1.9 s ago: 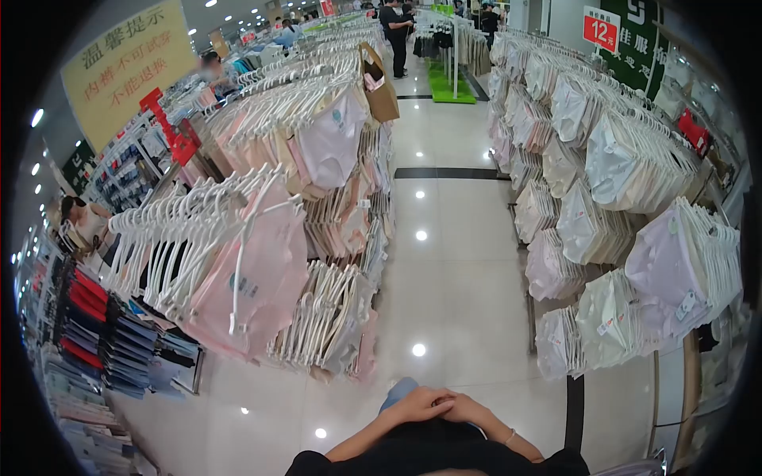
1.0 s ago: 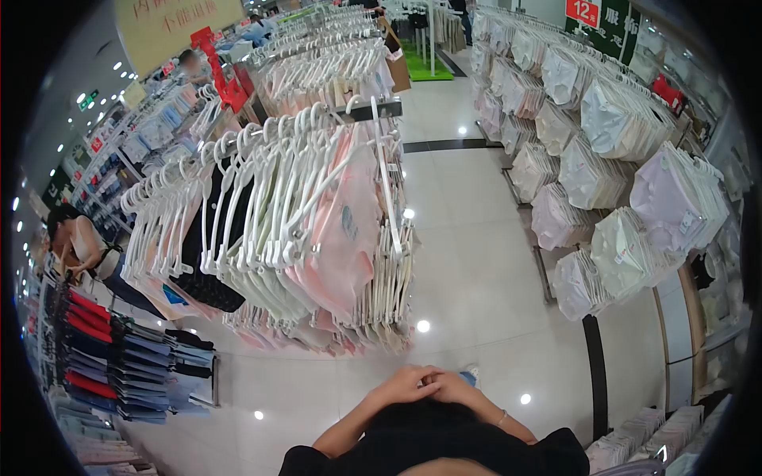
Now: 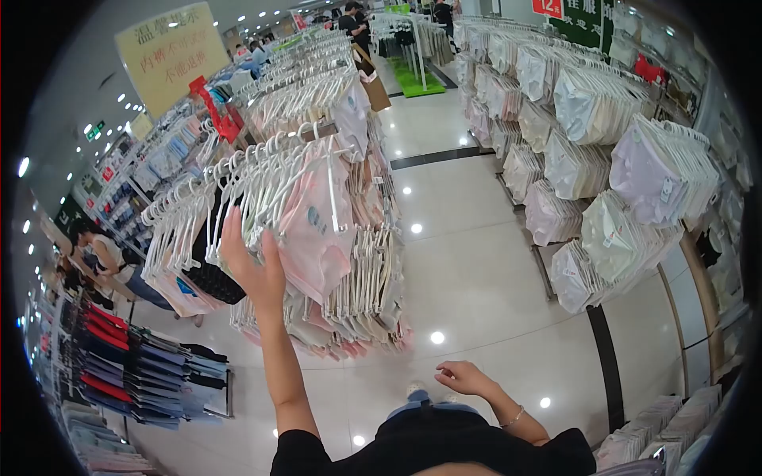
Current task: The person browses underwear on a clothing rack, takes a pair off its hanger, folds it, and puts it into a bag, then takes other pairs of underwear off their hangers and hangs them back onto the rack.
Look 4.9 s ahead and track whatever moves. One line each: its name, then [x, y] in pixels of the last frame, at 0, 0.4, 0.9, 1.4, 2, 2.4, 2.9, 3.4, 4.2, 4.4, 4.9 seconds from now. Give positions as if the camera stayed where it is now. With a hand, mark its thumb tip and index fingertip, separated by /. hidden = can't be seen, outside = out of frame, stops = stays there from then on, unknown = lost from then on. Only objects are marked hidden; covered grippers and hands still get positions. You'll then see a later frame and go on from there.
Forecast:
empty white plastic hanger: hidden hidden hidden [271, 194] [276, 180] [302, 166] [333, 182] stops
left hand: [262, 232]/[241, 213] [306, 212]/[297, 199] [328, 203]/[319, 206] [300, 211]/[295, 206] [290, 166]/[284, 171] [289, 176]/[285, 180] [341, 292]/[331, 281] [389, 354]/[379, 325] [310, 364]/[316, 344] [285, 381]/[299, 350] [275, 371]/[282, 349]
right hand: [438, 379]/[438, 370] [420, 409]/[420, 398] [462, 405]/[464, 397] [450, 401]/[452, 393] [458, 402]/[460, 394] [460, 403]/[463, 394] [460, 406]/[464, 397] [462, 403]/[466, 396] [440, 385]/[440, 389] [411, 378]/[414, 381] [424, 392]/[430, 393]

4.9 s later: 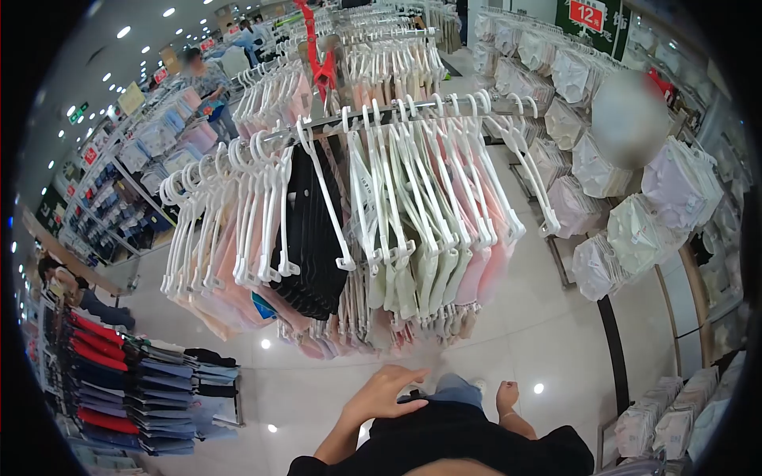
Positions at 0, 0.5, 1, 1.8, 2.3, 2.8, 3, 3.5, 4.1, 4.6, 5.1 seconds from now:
pink panda underwear on white hanger: hidden hidden hidden hidden hidden hidden hidden [434, 258] [462, 265] [461, 260] [468, 283]
left hand: [422, 401]/[428, 372] [463, 381]/[468, 362] [513, 358]/[516, 344] [527, 348]/[527, 340] [506, 323]/[500, 307] [503, 324]/[500, 311] [479, 323]/[463, 306] [466, 306]/[452, 292] [464, 314]/[460, 312] [480, 323]/[474, 317] [489, 332]/[479, 315]
right hand: [504, 384]/[508, 384] [501, 370]/[504, 364] [532, 367]/[533, 367] [525, 362]/[523, 365] [533, 363]/[531, 365] [534, 313]/[538, 297] [540, 299]/[545, 278] [530, 316]/[532, 287] [522, 298]/[535, 250] [518, 280]/[522, 217] [511, 216]/[510, 186]

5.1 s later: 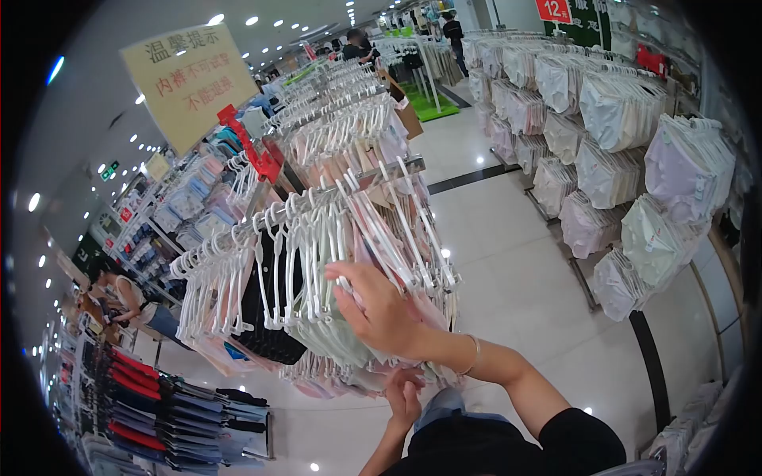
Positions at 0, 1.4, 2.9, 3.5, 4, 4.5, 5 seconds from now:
pink panda underwear on white hanger: [383, 339] [357, 389] [361, 400] [371, 407] [359, 417] [379, 421] [435, 434]
left hand: [409, 383]/[400, 367] [308, 394]/[323, 378] [322, 403]/[323, 390] [340, 418]/[342, 401] [347, 414]/[326, 393] [326, 415]/[341, 402] [379, 415]/[365, 391]
right hand: [340, 293]/[335, 269] [406, 411]/[402, 387] [419, 362]/[401, 371] [423, 387]/[398, 387] [374, 420]/[350, 411] [430, 418]/[398, 407] [506, 442]/[476, 445]

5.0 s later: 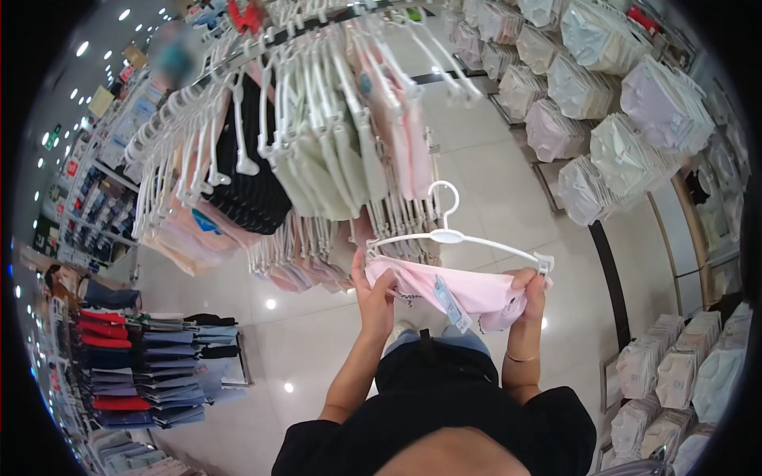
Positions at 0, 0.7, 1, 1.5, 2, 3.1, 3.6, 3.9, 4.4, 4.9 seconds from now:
pink panda underwear on white hanger: [452, 292] [520, 270] [509, 286] [504, 283] [513, 298] [486, 303] [503, 253] [479, 248] [401, 259] [378, 284]
left hand: [387, 273]/[364, 249] [429, 279]/[416, 252] [415, 283]/[406, 273] [413, 290]/[408, 285] [512, 289]/[503, 278] [500, 291]/[485, 283] [422, 261]/[396, 228] [390, 270]/[391, 263] [370, 309]/[373, 280] [331, 280]/[343, 279]
right hand: [544, 281]/[513, 289] [597, 244]/[568, 241] [567, 253]/[552, 260] [562, 249]/[546, 250] [518, 290]/[516, 288] [493, 296]/[491, 286] [567, 200]/[553, 209] [545, 173]/[533, 183] [479, 190]/[456, 189] [413, 254]/[412, 241]

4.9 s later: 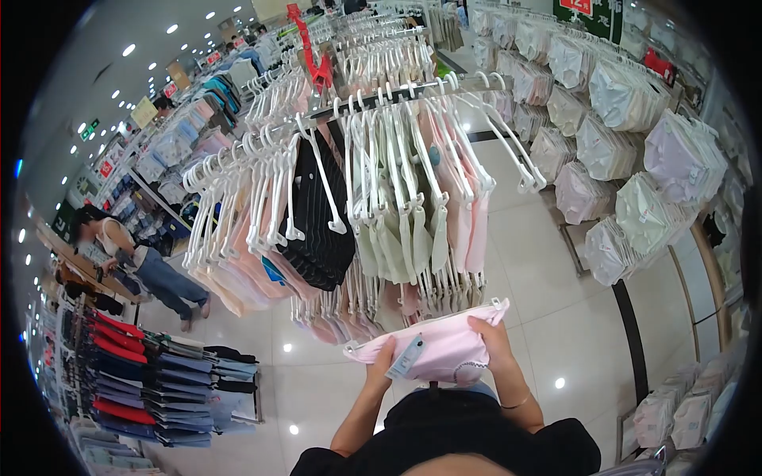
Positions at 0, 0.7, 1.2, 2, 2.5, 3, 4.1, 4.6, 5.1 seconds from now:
pink panda underwear on white hanger: [435, 346] [412, 346] [437, 357] [451, 350] [459, 353] [439, 355] [439, 373] [435, 372] [442, 369]
left hand: [389, 340]/[399, 339] [359, 345]/[380, 335] [398, 352]/[406, 345] [401, 343]/[408, 341] [432, 358]/[432, 346] [387, 350]/[385, 333] [422, 362]/[426, 355] [413, 368]/[421, 359] [405, 346]/[420, 343]
right hand: [471, 321]/[469, 308] [430, 361]/[427, 336] [462, 343]/[459, 340] [490, 328]/[488, 319] [486, 352]/[483, 337] [498, 329]/[492, 326] [464, 349]/[459, 345] [476, 339]/[472, 336] [461, 381]/[456, 372]

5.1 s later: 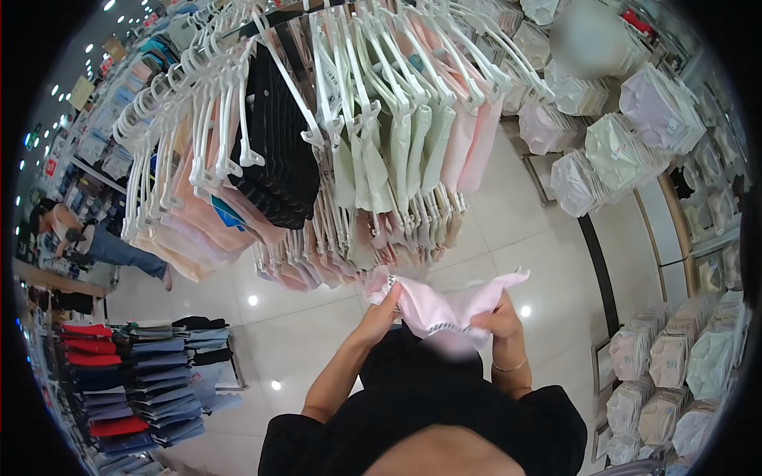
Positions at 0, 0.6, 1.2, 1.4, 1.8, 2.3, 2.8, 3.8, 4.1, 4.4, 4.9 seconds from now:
pink panda underwear on white hanger: [443, 307] [408, 318] [400, 304] [403, 294] [472, 269] [537, 215] [506, 213] [504, 324] [480, 314] [450, 284] [480, 278]
left hand: [395, 285]/[409, 279] [372, 289]/[368, 269] [397, 305]/[399, 279] [382, 280]/[382, 260] [380, 272]/[392, 261] [410, 285]/[417, 295] [398, 303]/[404, 307] [417, 317]/[431, 294] [440, 357]/[447, 357] [432, 346]/[433, 344] [450, 296]/[455, 281]
right hand: [472, 320]/[464, 310] [447, 351]/[425, 333] [469, 306]/[450, 273] [457, 317]/[444, 302] [578, 305]/[558, 296] [593, 280]/[572, 263] [521, 142]/[492, 146] [541, 289]/[534, 287] [505, 248]/[500, 225] [486, 273]/[491, 262] [499, 305]/[502, 327]

